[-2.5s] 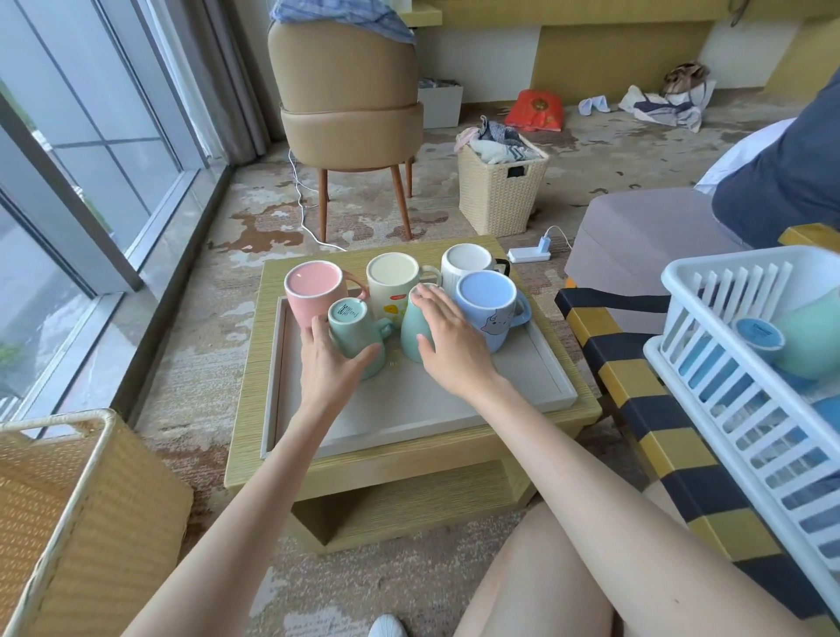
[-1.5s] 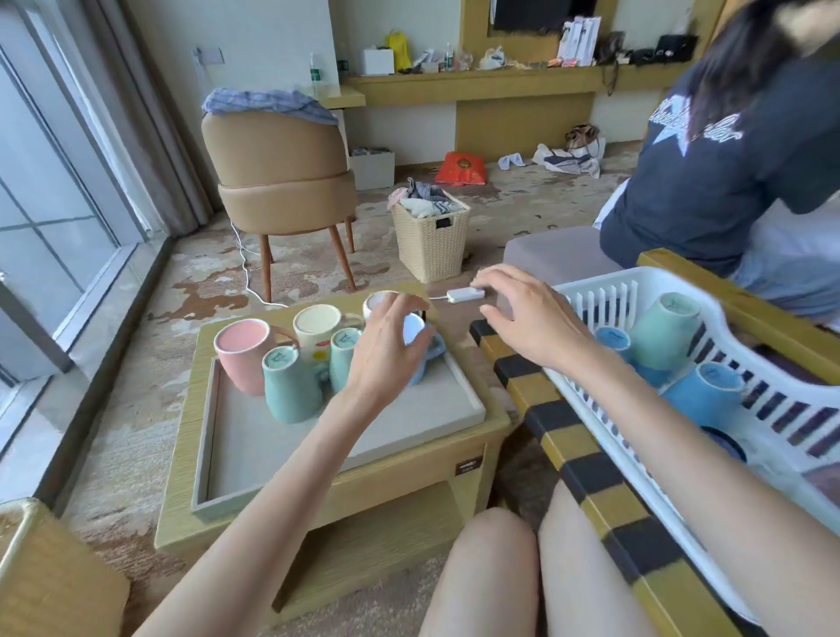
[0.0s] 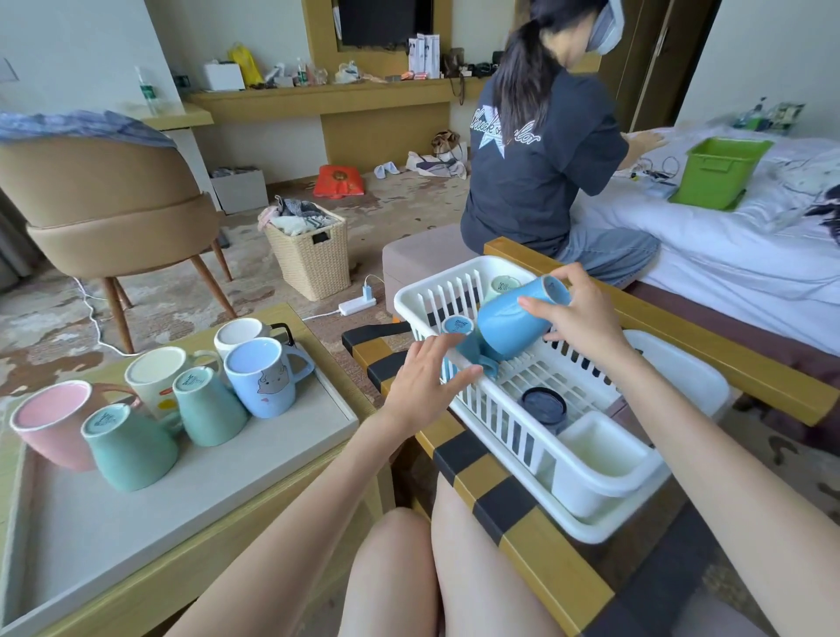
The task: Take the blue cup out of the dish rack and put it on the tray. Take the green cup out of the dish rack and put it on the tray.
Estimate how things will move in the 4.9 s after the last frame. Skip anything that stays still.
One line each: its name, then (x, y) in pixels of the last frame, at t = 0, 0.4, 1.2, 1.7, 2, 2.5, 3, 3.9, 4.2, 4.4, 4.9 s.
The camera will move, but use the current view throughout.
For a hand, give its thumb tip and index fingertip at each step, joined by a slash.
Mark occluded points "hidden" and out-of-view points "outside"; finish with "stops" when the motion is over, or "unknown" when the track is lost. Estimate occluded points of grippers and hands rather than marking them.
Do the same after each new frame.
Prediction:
blue ceramic mug: (518, 317) (450, 316) (323, 372) (284, 402) (288, 410) (283, 414) stops
green ceramic mug: (504, 288) (504, 288) (504, 288) (504, 288) (504, 288) (504, 288) (504, 288) (500, 309) (494, 271) (461, 278) (365, 327)
left hand: (479, 367)/(465, 339) (454, 353)/(415, 283) (336, 407)/(295, 368) (295, 431)/(261, 400) (300, 433)/(266, 406) (295, 434)/(266, 408) (377, 346)/(372, 333) (461, 338)/(431, 324) (463, 336)/(437, 317) (460, 328)/(420, 276) (390, 366)/(345, 316)
right hand: (520, 299)/(544, 286) (465, 285)/(476, 299) (321, 352)/(339, 340) (269, 403)/(279, 362) (276, 414)/(278, 376) (282, 406)/(281, 364) (430, 307)/(423, 298) (483, 301)/(517, 282) (482, 260)/(513, 251) (452, 254)/(483, 259) (345, 306)/(383, 313)

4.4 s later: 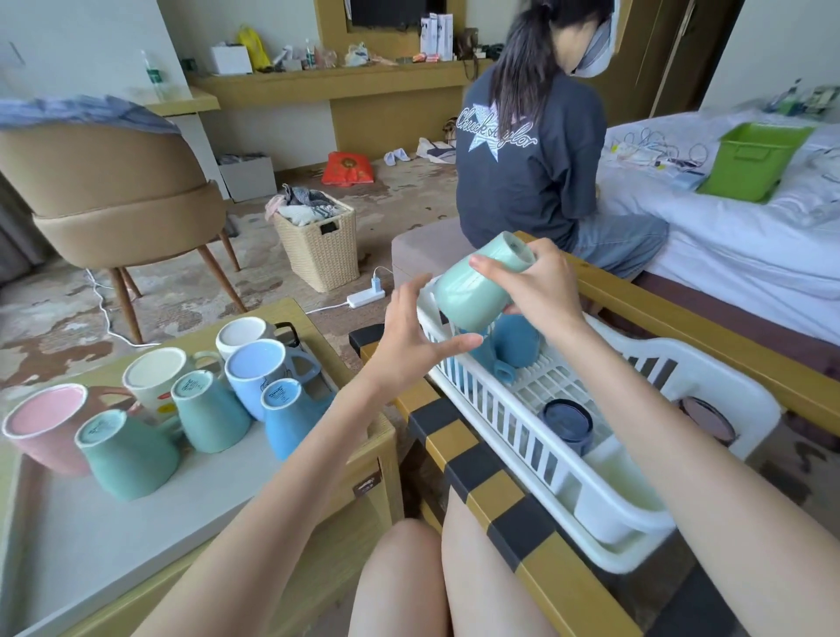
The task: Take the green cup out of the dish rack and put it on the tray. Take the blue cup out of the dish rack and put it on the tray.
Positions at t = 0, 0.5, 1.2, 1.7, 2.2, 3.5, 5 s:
green ceramic mug: (480, 282) (373, 338) (171, 450) (198, 459) (215, 456) (235, 448) (237, 455)
left hand: (478, 337)/(434, 278) (402, 380)/(353, 324) (219, 465)/(164, 415) (235, 471)/(184, 444) (248, 474)/(195, 437) (252, 461)/(218, 427) (481, 353)/(457, 332)
right hand: (471, 256)/(504, 261) (352, 316)/(394, 320) (195, 430)/(202, 400) (274, 420)/(259, 391) (276, 421)/(258, 390) (284, 418)/(289, 378) (477, 354)/(470, 305)

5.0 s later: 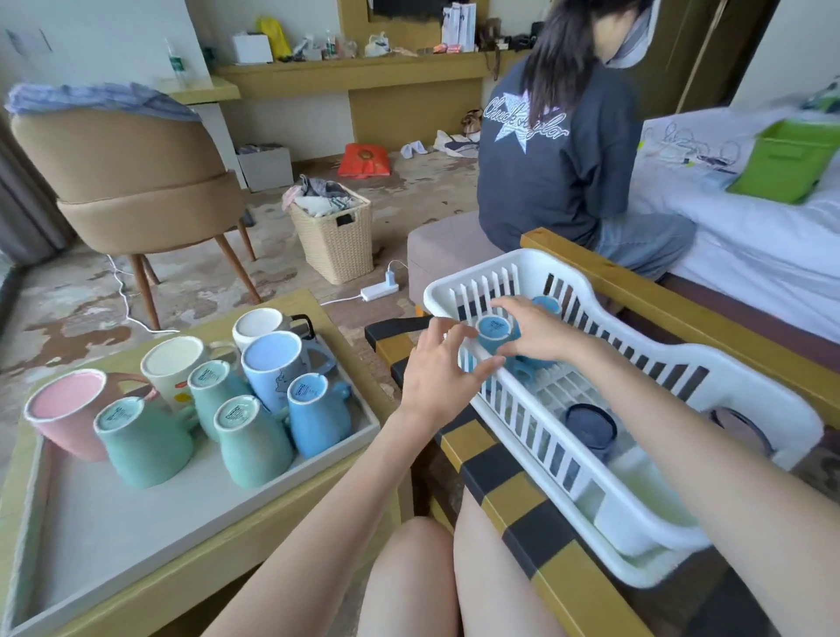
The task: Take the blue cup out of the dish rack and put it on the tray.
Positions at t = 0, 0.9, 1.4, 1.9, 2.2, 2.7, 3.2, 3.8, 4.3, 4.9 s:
blue ceramic mug: (497, 339) (449, 287) (253, 407) (103, 462) (135, 482) (169, 477) (181, 469) (194, 464) (180, 471) (180, 479)
left hand: (502, 354)/(478, 331) (453, 328)/(416, 265) (284, 444)/(250, 384) (144, 467)/(60, 421) (173, 479)/(99, 458) (203, 476)/(127, 469) (205, 482)/(146, 451) (219, 476)/(159, 442) (196, 469)/(155, 432) (331, 357)/(337, 345)
right hand: (496, 353)/(490, 303) (454, 298)/(469, 244) (250, 436)/(249, 371) (215, 411)/(209, 391) (232, 444)/(219, 400) (232, 444)/(221, 403) (240, 450)/(220, 411) (290, 383)/(278, 354) (302, 419)/(305, 372) (408, 296)/(403, 270)

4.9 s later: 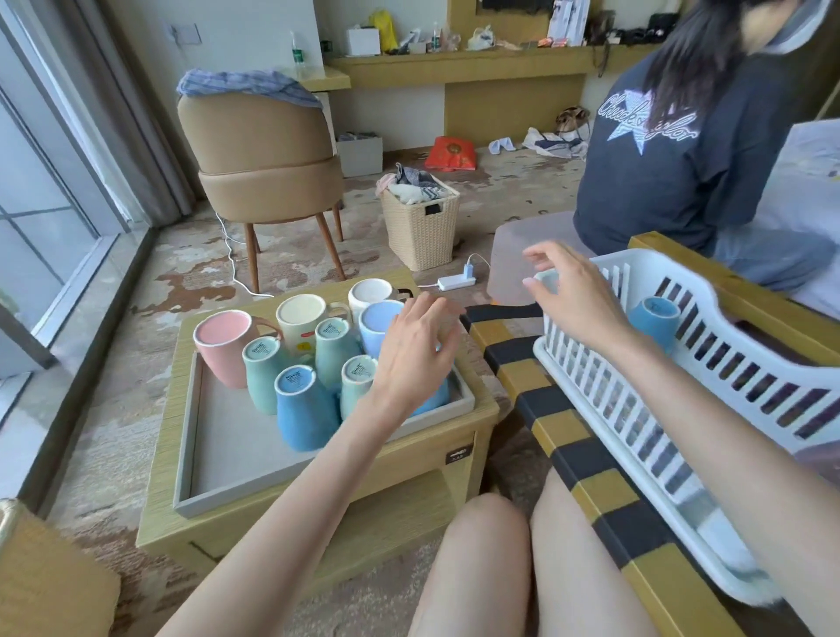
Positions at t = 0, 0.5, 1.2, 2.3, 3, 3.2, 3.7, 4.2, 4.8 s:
blue ceramic mug: (652, 324) (651, 334) (655, 345) (327, 388) (206, 420) (198, 424) (230, 430) (238, 430) (239, 439)
left hand: (454, 325)/(459, 315) (642, 362)/(603, 331) (637, 365)/(599, 335) (345, 414)/(328, 360) (240, 439)/(201, 403) (235, 431)/(189, 398) (262, 446)/(215, 420) (271, 450)/(228, 413) (316, 406)/(299, 370)
right hand: (530, 278)/(528, 254) (652, 323)/(667, 284) (644, 351)/(658, 318) (331, 383)/(343, 340) (260, 361)/(265, 347) (290, 407)/(290, 363) (290, 405)/(293, 367) (298, 418)/(292, 370) (347, 398)/(353, 359)

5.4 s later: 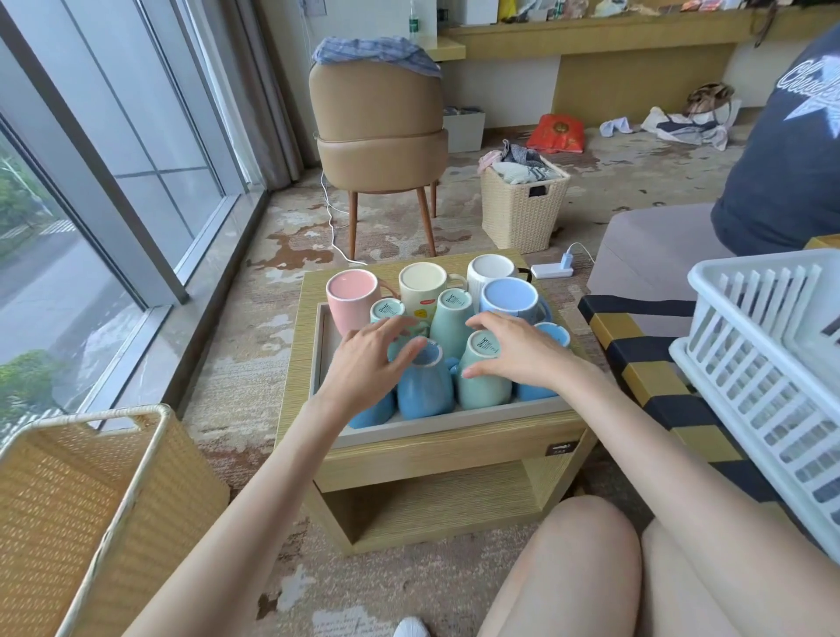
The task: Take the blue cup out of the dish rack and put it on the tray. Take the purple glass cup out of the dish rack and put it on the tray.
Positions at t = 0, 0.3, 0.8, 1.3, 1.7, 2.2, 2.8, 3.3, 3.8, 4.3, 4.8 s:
dark purple glass cup: outside outside outside outside outside outside outside outside outside (652, 300) (342, 301)
green ceramic mug: (388, 317) (388, 317) (396, 327) (404, 324) stops
left hand: (422, 338)/(417, 327) (402, 317)/(387, 290) (410, 323)/(395, 298) (417, 318)/(403, 292) (455, 301)/(440, 270) (468, 321)/(459, 286) (796, 371)/(797, 356) outside outside (638, 342)/(635, 252) (376, 327)/(333, 279)
right hand: (459, 370)/(467, 323) (457, 308)/(462, 281) (441, 319)/(453, 291) (447, 317)/(455, 282) (497, 317)/(511, 274) (506, 317)/(518, 270) outside outside outside (634, 312)/(661, 267) (391, 291)/(392, 272)

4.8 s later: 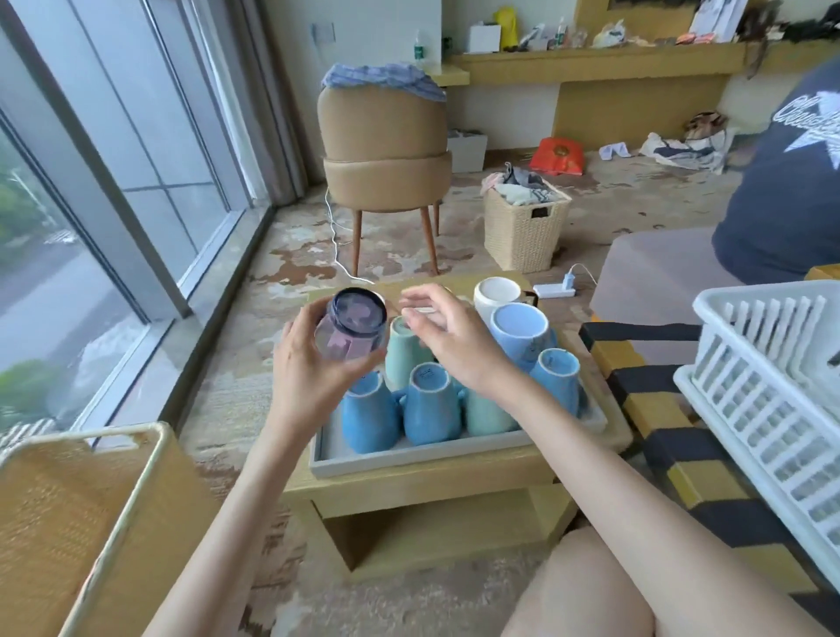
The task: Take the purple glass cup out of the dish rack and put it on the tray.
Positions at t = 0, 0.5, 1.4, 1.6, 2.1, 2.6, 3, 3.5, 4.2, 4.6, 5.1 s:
dark purple glass cup: (352, 326) (274, 351) (333, 351) (341, 354) (347, 361) (356, 361) stops
pink mug: (360, 319) (360, 319) (360, 319) (360, 319) (360, 319) (360, 319) (360, 319) (360, 319) (374, 311) (376, 310) (375, 324)
left hand: (385, 352)/(343, 303) (309, 365)/(268, 339) (357, 367)/(329, 344) (362, 372)/(337, 339) (355, 386)/(345, 340) (352, 347)/(347, 334) (360, 360)/(352, 334) (373, 307)/(346, 283) (393, 309)/(370, 281) (393, 312)/(374, 283) (430, 289)/(417, 269)
right hand: (402, 317)/(402, 297) (351, 414)/(354, 366) (371, 356)/(374, 338) (400, 333)/(396, 328) (381, 342)/(371, 325) (401, 343)/(403, 309) (400, 342)/(403, 308) (418, 301)/(427, 271) (435, 325)/(420, 280) (480, 308)/(497, 275) (487, 306)/(492, 275)

